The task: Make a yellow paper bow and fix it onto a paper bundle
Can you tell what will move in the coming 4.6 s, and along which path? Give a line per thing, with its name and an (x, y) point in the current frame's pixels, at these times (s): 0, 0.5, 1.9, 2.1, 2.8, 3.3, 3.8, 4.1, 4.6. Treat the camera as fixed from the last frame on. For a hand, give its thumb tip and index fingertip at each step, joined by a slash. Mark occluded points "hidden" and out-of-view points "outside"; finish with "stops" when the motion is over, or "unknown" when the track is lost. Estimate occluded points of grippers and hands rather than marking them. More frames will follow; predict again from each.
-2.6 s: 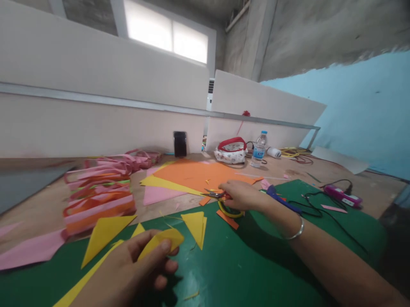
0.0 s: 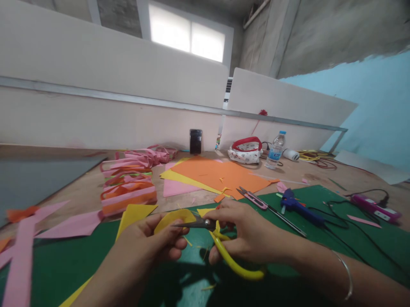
yellow-handled scissors: (217, 234) (216, 234) (220, 234) (220, 233) (212, 245) (210, 247) (209, 244) (211, 243) (211, 248)
folded yellow paper bow cutout: (181, 226) (176, 221) (178, 222) (178, 222) (189, 234) (190, 235) (191, 235) (194, 238) (195, 241)
right hand: (206, 271)/(201, 232) (206, 269)/(202, 231) (207, 265)/(215, 244) (209, 261)/(214, 244) (198, 292)/(200, 243) (192, 283)/(194, 242) (194, 283)/(203, 246) (195, 288)/(201, 244) (191, 294)/(203, 245)

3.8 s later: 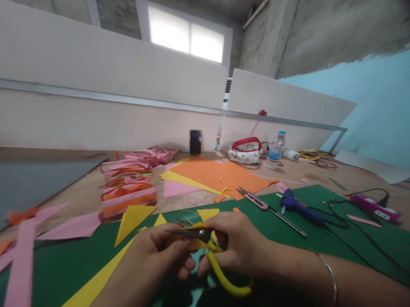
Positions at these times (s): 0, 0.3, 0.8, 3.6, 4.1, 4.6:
yellow-handled scissors: (209, 245) (211, 244) (211, 249) hidden hidden (204, 204)
left hand: (196, 238)/(200, 240) (198, 247)/(202, 243) (198, 254)/(203, 256) unknown
right hand: (194, 283)/(203, 247) (195, 289)/(202, 244) (191, 295)/(203, 246) unknown

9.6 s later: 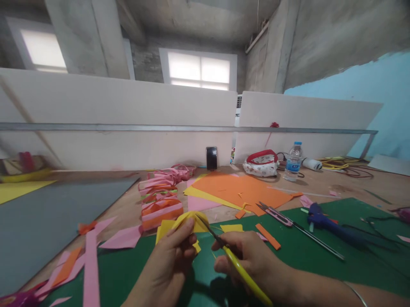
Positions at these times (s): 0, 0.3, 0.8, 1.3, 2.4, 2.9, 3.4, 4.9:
yellow-handled scissors: (227, 251) (227, 252) (227, 250) (227, 251) (228, 252) (228, 250) (228, 249) (237, 229)
folded yellow paper bow cutout: (192, 221) (192, 222) (200, 230) (200, 230) (207, 239) (207, 238) (206, 238) (213, 236)
left hand: (195, 224)/(192, 221) (196, 222)/(192, 225) (206, 229)/(204, 229) (206, 229)/(202, 230) (216, 238)/(213, 234) (215, 238)/(210, 232) (216, 237)/(211, 231) (223, 245)/(218, 243)
right hand: (213, 271)/(212, 257) (213, 272)/(213, 259) (210, 266)/(211, 256) (212, 264)/(215, 260) (207, 292)/(207, 246) (207, 283)/(214, 249) (208, 281)/(217, 251) (225, 246)/(222, 222)

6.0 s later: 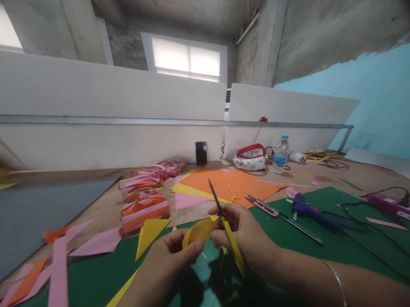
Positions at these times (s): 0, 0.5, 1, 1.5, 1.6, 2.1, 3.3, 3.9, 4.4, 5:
yellow-handled scissors: (225, 223) (225, 220) (226, 221) (226, 221) (226, 221) (224, 223) (225, 221) (226, 219) (226, 219) (229, 214)
left hand: (207, 239)/(205, 239) (206, 236)/(204, 243) (208, 233)/(205, 237) (203, 234)/(200, 233) (209, 237)/(203, 236) (214, 241)/(210, 236) (192, 226)/(198, 225) (200, 230)/(200, 234) (190, 225)/(198, 225) (195, 229)/(197, 226)
right hand: (212, 240)/(210, 216) (212, 240)/(210, 216) (213, 239)/(210, 216) (214, 237)/(211, 216) (215, 237)/(211, 215) (211, 241)/(209, 217) (215, 240)/(209, 216) (215, 239)/(210, 217) (214, 238)/(210, 217) (217, 233)/(213, 211)

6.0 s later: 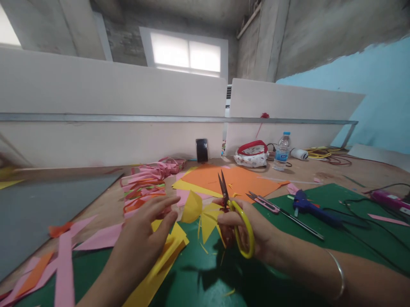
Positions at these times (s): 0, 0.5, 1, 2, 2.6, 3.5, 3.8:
yellow-handled scissors: (231, 206) (226, 217) (223, 233) (221, 238) stops
folded yellow paper bow cutout: (202, 214) (194, 228) (170, 208) (182, 215) stops
left hand: (180, 214)/(180, 202) (206, 226)/(203, 226) (179, 215)/(174, 213) (195, 220)/(192, 215) (196, 223)/(190, 219) stops
right hand: (218, 225)/(213, 204) (210, 233)/(211, 213) (208, 247)/(216, 254) (201, 248)/(203, 251) (202, 255)/(202, 254) (203, 256)/(204, 257) (203, 258)/(204, 258)

